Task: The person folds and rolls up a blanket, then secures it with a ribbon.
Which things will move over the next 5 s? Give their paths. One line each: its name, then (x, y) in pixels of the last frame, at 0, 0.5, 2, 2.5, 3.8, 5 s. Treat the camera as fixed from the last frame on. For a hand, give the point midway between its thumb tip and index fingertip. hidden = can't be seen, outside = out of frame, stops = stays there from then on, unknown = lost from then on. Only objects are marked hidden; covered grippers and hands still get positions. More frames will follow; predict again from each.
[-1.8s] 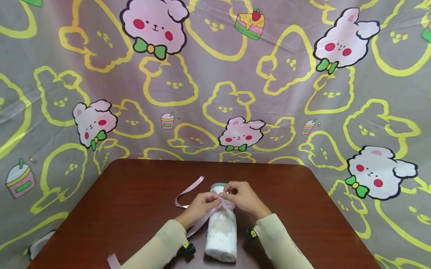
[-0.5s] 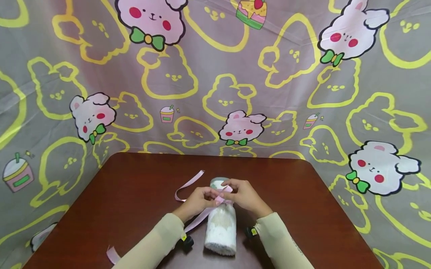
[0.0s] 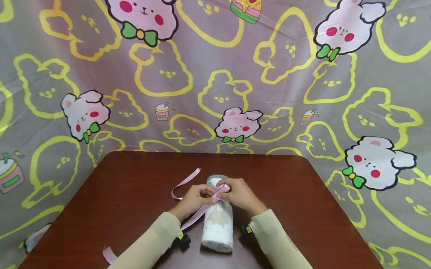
left hand: (215, 198) (206, 185) (174, 199) (168, 195) (222, 209) (211, 228)

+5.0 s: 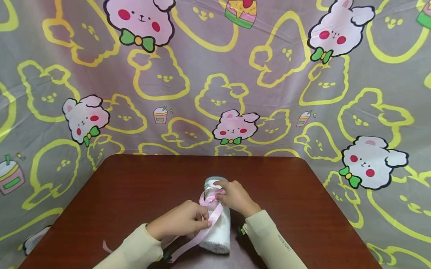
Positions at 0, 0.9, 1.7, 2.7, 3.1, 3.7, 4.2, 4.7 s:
left hand: (207, 228) (236, 239) (214, 195) (216, 196) (216, 197) (215, 193) (215, 196) (213, 190)
right hand: (214, 190) (215, 191) (216, 189) (216, 187) (216, 187) (216, 211) (210, 214) (223, 208)

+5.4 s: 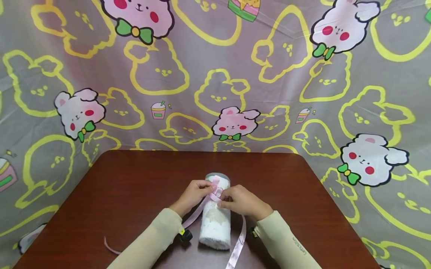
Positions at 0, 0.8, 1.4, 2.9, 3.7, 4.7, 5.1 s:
right hand: (220, 206) (223, 207) (223, 200) (220, 189) stops

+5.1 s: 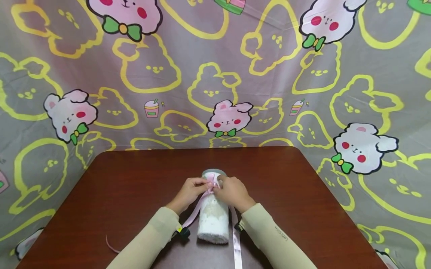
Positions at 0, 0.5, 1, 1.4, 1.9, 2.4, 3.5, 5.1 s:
right hand: (215, 184) (216, 180) (214, 176) (214, 179) (216, 177) (219, 174) stops

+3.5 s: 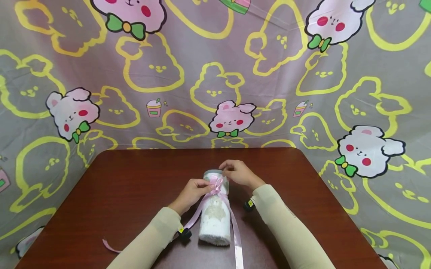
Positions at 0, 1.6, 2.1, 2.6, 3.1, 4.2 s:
left hand: (214, 187) (205, 182) (205, 182) (204, 181) (202, 182) (196, 188)
right hand: (221, 171) (220, 174) (224, 175) (227, 181) (227, 184) (232, 187)

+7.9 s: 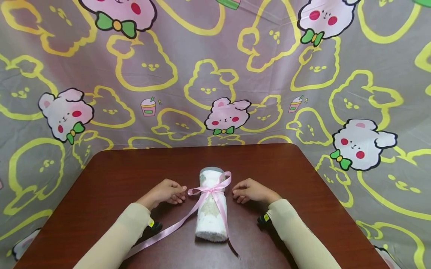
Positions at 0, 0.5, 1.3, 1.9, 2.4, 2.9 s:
rolled white blanket with grey stars: (212, 204) (212, 204) (210, 200) (206, 190) (206, 185) (203, 185)
pink satin ribbon: (211, 191) (211, 191) (208, 187) (205, 179) (205, 173) (202, 174)
left hand: (185, 192) (199, 203) (201, 199) (197, 190) (197, 184) (194, 185)
right hand: (233, 194) (226, 199) (219, 197) (215, 187) (214, 181) (211, 181)

